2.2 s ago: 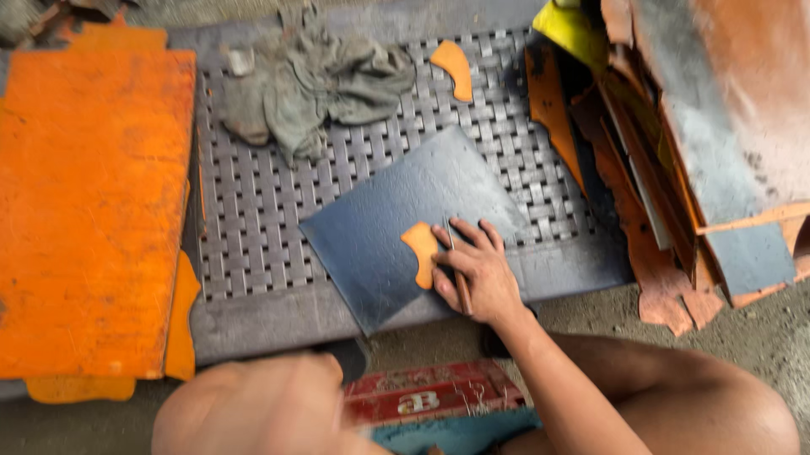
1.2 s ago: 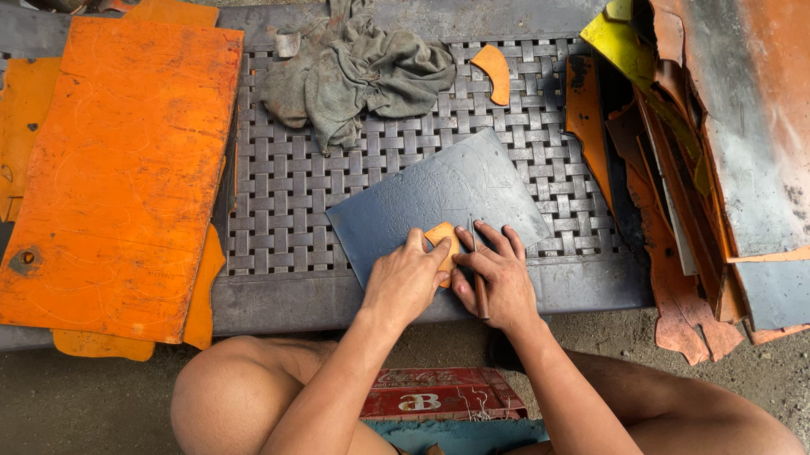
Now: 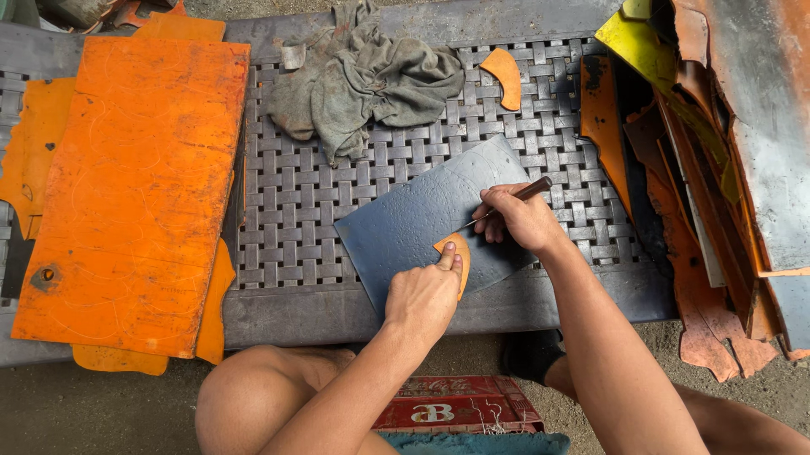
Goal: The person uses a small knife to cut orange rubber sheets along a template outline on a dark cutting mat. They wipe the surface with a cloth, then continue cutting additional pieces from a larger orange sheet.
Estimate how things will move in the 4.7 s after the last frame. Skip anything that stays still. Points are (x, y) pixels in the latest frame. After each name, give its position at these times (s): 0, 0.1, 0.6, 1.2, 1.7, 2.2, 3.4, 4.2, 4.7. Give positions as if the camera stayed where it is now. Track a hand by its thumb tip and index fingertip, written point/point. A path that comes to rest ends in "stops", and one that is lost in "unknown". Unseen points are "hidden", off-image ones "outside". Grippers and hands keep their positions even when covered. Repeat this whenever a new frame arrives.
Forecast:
curved orange template piece: (457, 255) (457, 255) (456, 258) (461, 257) hidden hidden (457, 281) (457, 266) (451, 269)
wooden-handled scribing knife: (513, 200) (513, 200) (518, 218) (516, 360) (467, 367) (558, 353) (444, 235) (460, 190) (495, 180)
left hand: (435, 283)/(452, 246) (434, 284)/(455, 251) (435, 282)/(454, 247) (451, 274)/(447, 270) (461, 269)/(460, 273) (461, 273)/(460, 279) (475, 284)/(467, 271) (472, 288)/(465, 260) (478, 286)/(470, 278)
right hand: (485, 191)/(480, 215) (486, 190)/(479, 215) (493, 206)/(483, 227) (498, 327)/(486, 324) (451, 339)/(455, 325) (538, 313)/(537, 308) (421, 260)/(446, 265) (429, 200)/(444, 217) (474, 187)/(488, 198)

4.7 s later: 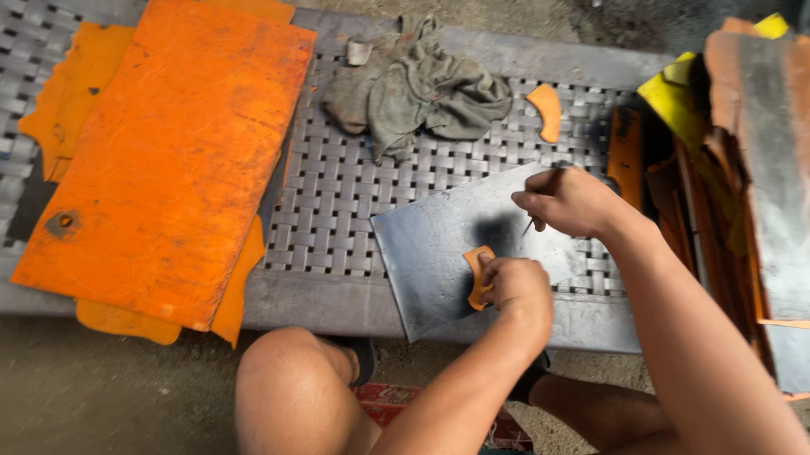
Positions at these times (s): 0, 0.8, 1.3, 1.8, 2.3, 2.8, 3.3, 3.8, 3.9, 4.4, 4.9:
curved orange template piece: (478, 274) (419, 278) (468, 295) (489, 272) (503, 264) stops
wooden-handled scribing knife: (542, 196) (574, 292) (574, 294) (572, 296) (533, 307) (532, 307) (534, 306) (536, 305) stops
left hand: (503, 294)/(495, 285) (443, 320)/(404, 302) (431, 274)/(437, 266) (482, 291)/(484, 259) (492, 283)/(494, 257) (494, 284)/(493, 257) (484, 274)/(492, 257) (486, 273)/(491, 256) (486, 273)/(490, 256) (487, 272)/(490, 256) (475, 267)/(490, 257)
right hand: (522, 199)/(531, 211) (557, 277)/(571, 269) (561, 275)/(571, 268) (558, 270)/(563, 260) (501, 299)/(514, 277) (501, 299)/(513, 279) (501, 299)/(514, 279) (505, 299)/(516, 277) (512, 298)/(519, 277) stops

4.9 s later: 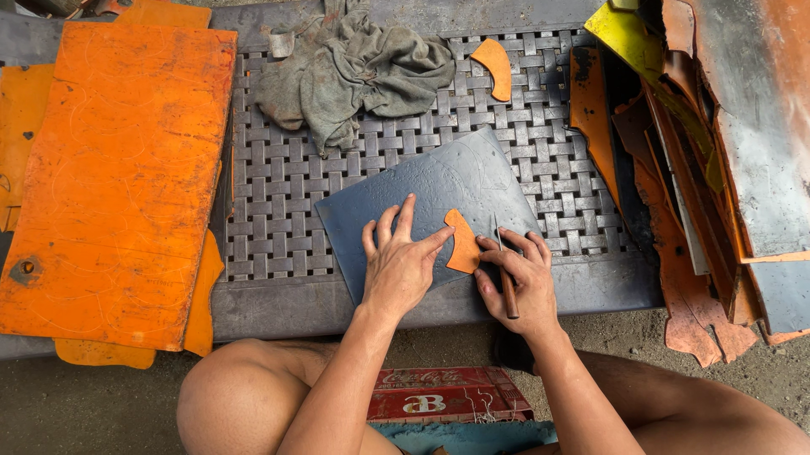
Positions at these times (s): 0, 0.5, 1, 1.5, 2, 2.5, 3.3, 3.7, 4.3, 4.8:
wooden-handled scribing knife: (508, 281) (507, 286) (506, 283) (504, 280) (505, 279) (506, 280) (505, 277) (504, 281) (544, 215) (521, 199)
left hand: (437, 250)/(452, 237) (441, 252)/(453, 234) (452, 261)/(452, 236) (452, 259)/(454, 237) (454, 259)/(453, 236) (455, 262)/(453, 237) (444, 253)/(454, 237) (459, 265)/(452, 238) (449, 270)/(454, 240) (455, 278)/(452, 242)
right hand: (478, 276)/(483, 258) (479, 277)/(483, 259) (477, 277)/(481, 257) (476, 276)/(479, 256) (478, 276)/(479, 256) (478, 276)/(480, 256) (472, 268)/(481, 256) (469, 268)/(480, 258) (532, 189)/(505, 185) (496, 179)/(478, 205)

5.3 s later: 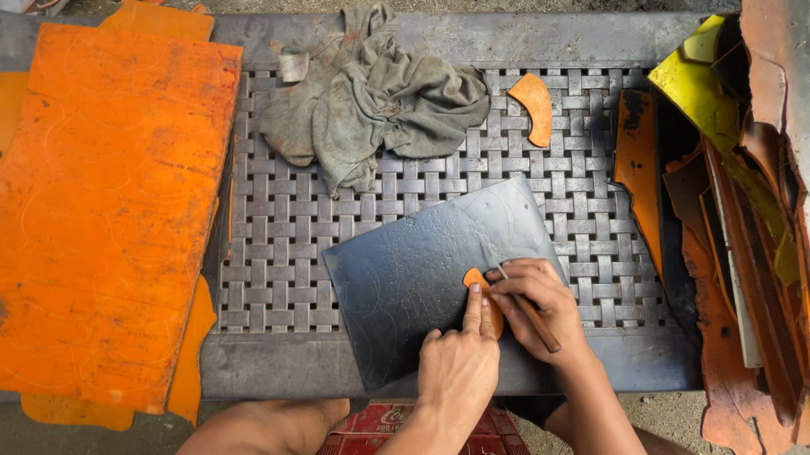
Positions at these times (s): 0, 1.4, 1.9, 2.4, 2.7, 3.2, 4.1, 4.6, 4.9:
curved orange template piece: (485, 300) (487, 300) (488, 301) (488, 301) (489, 302) (491, 298) (491, 300) (496, 300) (506, 320)
wooden-handled scribing knife: (530, 313) (531, 308) (532, 308) (532, 309) (533, 309) (565, 276) (565, 349) (570, 432) (539, 404)
left hand: (476, 344)/(478, 304) (473, 342)/(479, 303) (475, 340)/(479, 303) (473, 343)/(480, 303) (475, 342)/(480, 303) (477, 341)/(480, 298) (476, 322)/(482, 294) (482, 306)/(477, 311) (489, 305)/(487, 307)
right hand: (495, 295)/(498, 286) (494, 296)/(496, 288) (493, 296)/(496, 288) (493, 296)/(496, 288) (493, 298)/(498, 288) (537, 253)/(509, 267) (541, 319)/(525, 319) (549, 388)/(526, 376) (519, 368)/(501, 359)

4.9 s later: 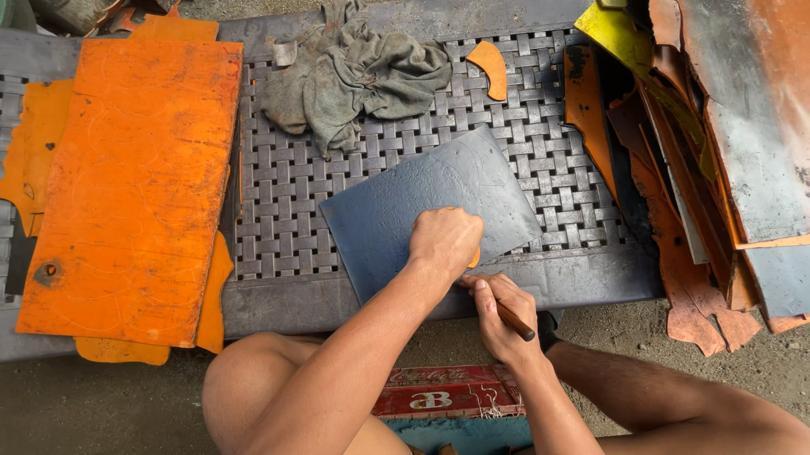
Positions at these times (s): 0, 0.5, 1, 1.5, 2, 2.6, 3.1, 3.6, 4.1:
curved orange template piece: (473, 253) (461, 245) (450, 239) (455, 252) (454, 256) (454, 240) (455, 239) (451, 226) (457, 257)
wooden-handled scribing knife: (501, 311) (503, 311) (506, 198) (431, 208) (411, 203) (418, 171) (471, 137) (694, 335) (708, 380)
left hand: (458, 241)/(456, 244) (458, 245)/(461, 246) (501, 256)/(490, 246) (502, 260)/(487, 248) (494, 255)/(477, 244) (481, 253)/(464, 243) (470, 245)/(462, 225) (481, 279)/(476, 277) (460, 287)/(455, 255)
right hand: (481, 281)/(468, 279) (484, 277)/(483, 284) (452, 192)/(462, 205) (410, 227)/(432, 235) (400, 227)/(409, 221) (405, 189)/(422, 190) (445, 154)/(457, 167) (651, 311)/(654, 298) (656, 343)/(658, 332)

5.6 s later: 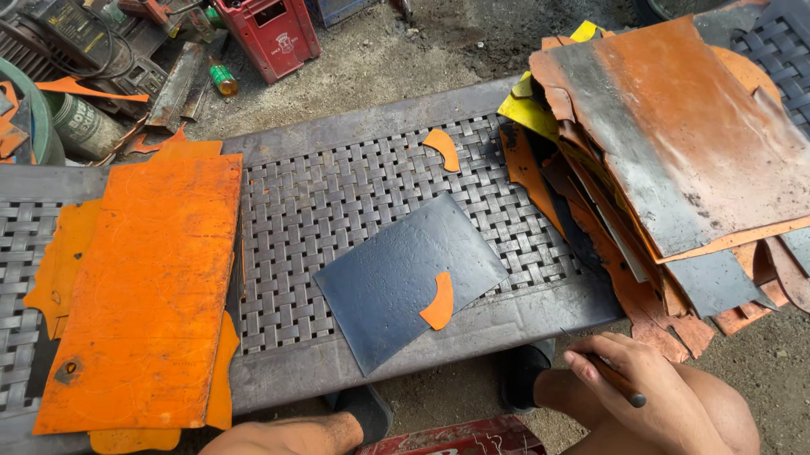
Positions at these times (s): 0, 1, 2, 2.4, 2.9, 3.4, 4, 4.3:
curved orange template piece: (440, 302) (440, 302) (391, 298) (353, 340) (371, 334) (442, 310) (451, 287) (450, 285)
wooden-handled scribing knife: (610, 375) (589, 388) (576, 392) (565, 329) (485, 307) (499, 319) (478, 317) (478, 314)
grey-green cloth rag: hidden (257, 80) (336, 158) stops
left hand: (185, 117)/(168, 88) (267, 120)/(246, 92) (393, 301)/(386, 300) (354, 342)/(353, 343) (369, 334)/(369, 331) (419, 313)/(437, 303) (447, 312)/(438, 277) (441, 305)/(440, 280)
right hand: (568, 366)/(575, 354) (561, 377)/(551, 363) (538, 383)/(528, 367) (530, 322)/(540, 314) (462, 299)/(481, 294) (481, 299)/(490, 295) (461, 311)/(463, 294) (462, 310)/(462, 293)

